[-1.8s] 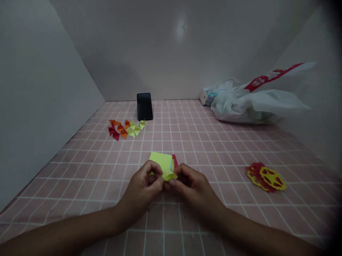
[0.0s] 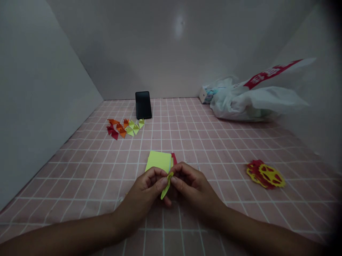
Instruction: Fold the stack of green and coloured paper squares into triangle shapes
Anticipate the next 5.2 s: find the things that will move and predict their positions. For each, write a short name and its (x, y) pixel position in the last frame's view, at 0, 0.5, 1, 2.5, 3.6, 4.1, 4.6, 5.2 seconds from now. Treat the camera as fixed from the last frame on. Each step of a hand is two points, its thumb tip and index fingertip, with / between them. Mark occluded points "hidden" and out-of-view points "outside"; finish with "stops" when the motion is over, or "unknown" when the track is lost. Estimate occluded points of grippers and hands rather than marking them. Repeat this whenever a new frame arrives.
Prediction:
left hand: (171, 177)/(171, 181) (171, 178)/(170, 181) (172, 179)/(169, 184) (170, 176)/(168, 186) (170, 179)/(167, 187) (171, 181)/(166, 184) stops

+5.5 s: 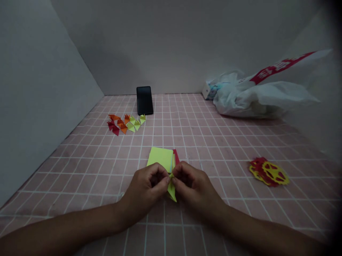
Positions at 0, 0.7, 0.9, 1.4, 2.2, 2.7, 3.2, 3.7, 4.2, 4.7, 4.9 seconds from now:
left hand: (170, 178)/(167, 183) (169, 180)/(167, 187) (169, 178)/(166, 184) (170, 176)/(167, 180) (170, 175)/(169, 179) (169, 174)/(167, 179) (170, 175)/(168, 181) (171, 175)/(168, 178) (171, 175)/(167, 178) (166, 176)/(168, 172) (166, 178)/(171, 175)

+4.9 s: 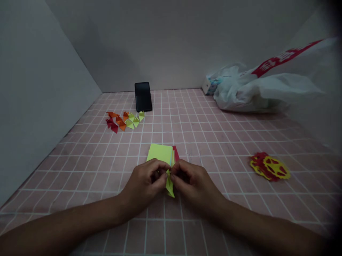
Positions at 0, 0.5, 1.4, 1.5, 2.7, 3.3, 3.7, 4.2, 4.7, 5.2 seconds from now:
folded yellow-green paper: (169, 184) (169, 185) (169, 186) (169, 186) (169, 185) (169, 186) (167, 186) (167, 191) (168, 183) (166, 180)
left hand: (165, 175)/(171, 172) (165, 176)/(170, 174) (169, 176)/(170, 177) (169, 176)/(170, 177) (168, 172)/(169, 175) (168, 171)/(169, 172) (165, 172)/(168, 165) (165, 173)/(168, 170) (170, 171)/(167, 174) (169, 168)/(166, 175)
right hand: (172, 177)/(174, 182) (172, 179)/(174, 186) (171, 179)/(175, 187) (172, 178)/(176, 186) (175, 178)/(168, 181) (175, 180)/(165, 182) (168, 172)/(169, 176) (166, 179)/(167, 180) (170, 172)/(175, 176) (169, 170)/(171, 174)

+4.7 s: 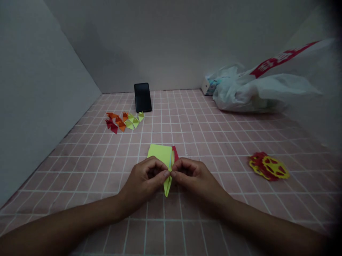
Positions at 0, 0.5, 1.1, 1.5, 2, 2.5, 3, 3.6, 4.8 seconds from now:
left hand: (170, 172)/(167, 174) (168, 169)/(165, 175) (169, 172)/(166, 177) (170, 172)/(166, 177) (169, 176)/(168, 179) (169, 177)/(168, 181) (167, 172)/(163, 173) (169, 172)/(165, 175) (166, 173)/(164, 166)

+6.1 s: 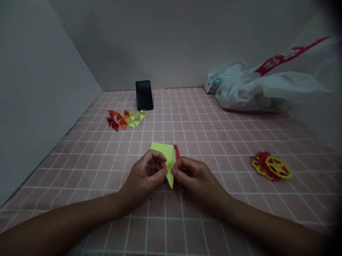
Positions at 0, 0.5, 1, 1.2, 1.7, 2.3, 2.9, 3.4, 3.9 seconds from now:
folded yellow-green paper: (170, 174) (172, 169) (173, 167) (174, 165) (169, 160) (172, 166) stops
left hand: (169, 170)/(165, 163) (168, 168)/(167, 160) (174, 179)/(173, 165) (173, 176)/(171, 163) (166, 164)/(166, 163) (170, 168)/(167, 158) (172, 173)/(168, 169) (173, 174)/(167, 172) (170, 173)/(169, 169)
right hand: (171, 170)/(177, 177) (172, 165)/(178, 172) (175, 163)/(179, 170) (176, 162)/(181, 170) (176, 160)/(179, 168) (172, 172)/(174, 167) (172, 172)/(173, 172) (173, 173)/(176, 175) (176, 173)/(174, 175)

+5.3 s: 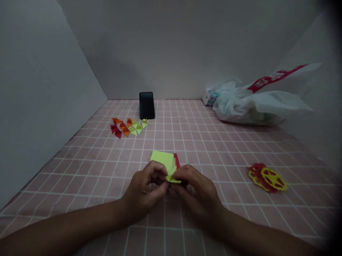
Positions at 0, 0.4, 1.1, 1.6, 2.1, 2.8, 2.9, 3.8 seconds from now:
left hand: (167, 184)/(166, 179) (168, 184)/(167, 179) (165, 176)/(163, 170) (169, 181)/(168, 174) (173, 182)/(167, 189) (172, 177)/(167, 181) (172, 177)/(167, 181) (173, 182)/(166, 187)
right hand: (176, 185)/(171, 183) (178, 183)/(173, 186) (177, 189)/(166, 185) (175, 174)/(179, 184) (178, 172)/(180, 180) (178, 172)/(179, 184) stops

